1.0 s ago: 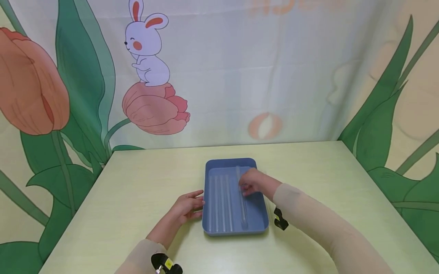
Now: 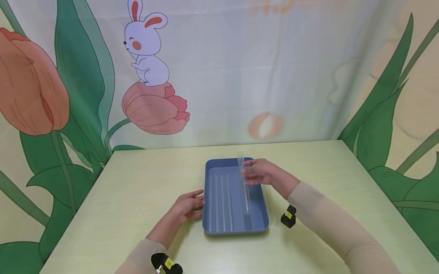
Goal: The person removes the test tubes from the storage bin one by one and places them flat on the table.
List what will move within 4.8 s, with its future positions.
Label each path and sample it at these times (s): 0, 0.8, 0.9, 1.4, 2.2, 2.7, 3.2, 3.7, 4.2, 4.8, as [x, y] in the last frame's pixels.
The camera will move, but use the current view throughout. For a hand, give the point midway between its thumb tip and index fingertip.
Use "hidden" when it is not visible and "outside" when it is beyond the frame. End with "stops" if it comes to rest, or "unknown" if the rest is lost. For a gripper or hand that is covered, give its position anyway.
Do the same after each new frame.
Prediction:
clear test tube: [244, 184] [256, 180] [259, 181] [273, 179] [281, 187] [281, 190] [279, 192] [278, 194] [277, 197] [276, 196]
right hand: [235, 164] [244, 159] [247, 159] [259, 159] [265, 169] [266, 171] [265, 173] [264, 175] stops

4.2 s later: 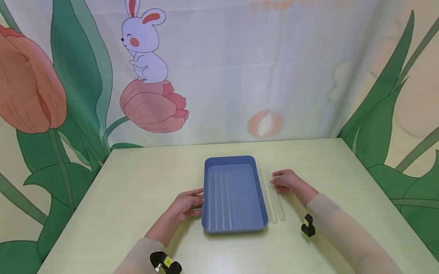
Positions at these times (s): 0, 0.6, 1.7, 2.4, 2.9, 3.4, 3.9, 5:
right hand: [261, 174] [260, 175] [263, 172] [266, 158] [252, 157] [238, 163] [231, 164] [223, 172]

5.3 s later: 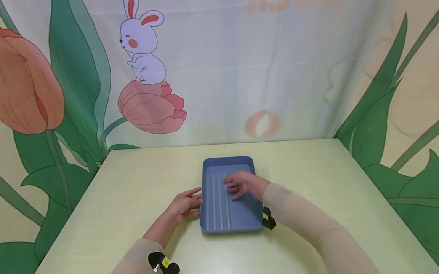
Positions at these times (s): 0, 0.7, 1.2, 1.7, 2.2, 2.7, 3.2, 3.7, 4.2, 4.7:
clear test tube: [226, 201] [226, 201] [227, 201] [225, 198] [225, 194] [224, 190] [229, 189] [238, 189] [255, 188] [268, 186]
right hand: [220, 176] [220, 182] [220, 181] [218, 178] [218, 173] [218, 169] [222, 167] [229, 165] [244, 165] [255, 163]

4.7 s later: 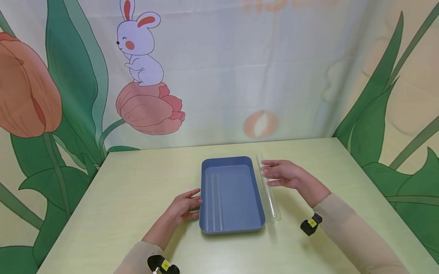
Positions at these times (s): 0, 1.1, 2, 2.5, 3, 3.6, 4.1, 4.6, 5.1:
clear test tube: [267, 186] [284, 183] [281, 188] [281, 193] stops
right hand: [254, 163] [268, 162] [265, 168] [264, 171] [263, 172] [263, 172] [262, 172] [263, 170] [266, 169]

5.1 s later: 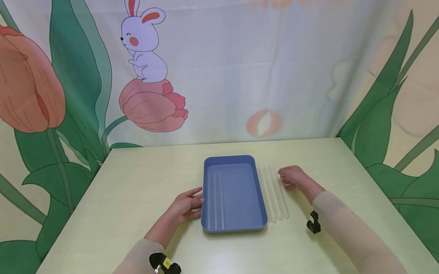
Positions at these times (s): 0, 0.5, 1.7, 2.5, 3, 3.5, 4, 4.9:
right hand: [269, 168] [279, 151] [247, 148] [228, 157] [221, 165] [219, 171] [215, 177] [216, 181]

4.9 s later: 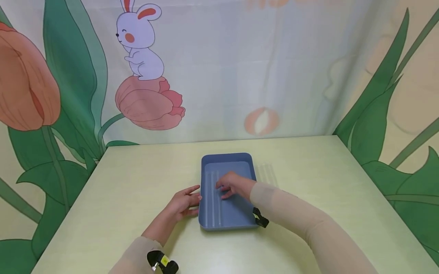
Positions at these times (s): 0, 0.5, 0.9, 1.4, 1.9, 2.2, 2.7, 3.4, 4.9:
clear test tube: [218, 199] [218, 199] [219, 196] [220, 190] [227, 183] [233, 180] [247, 174] [265, 173] [289, 179]
right hand: [213, 179] [214, 179] [214, 178] [214, 171] [221, 164] [226, 162] [236, 155] [253, 154] [272, 161]

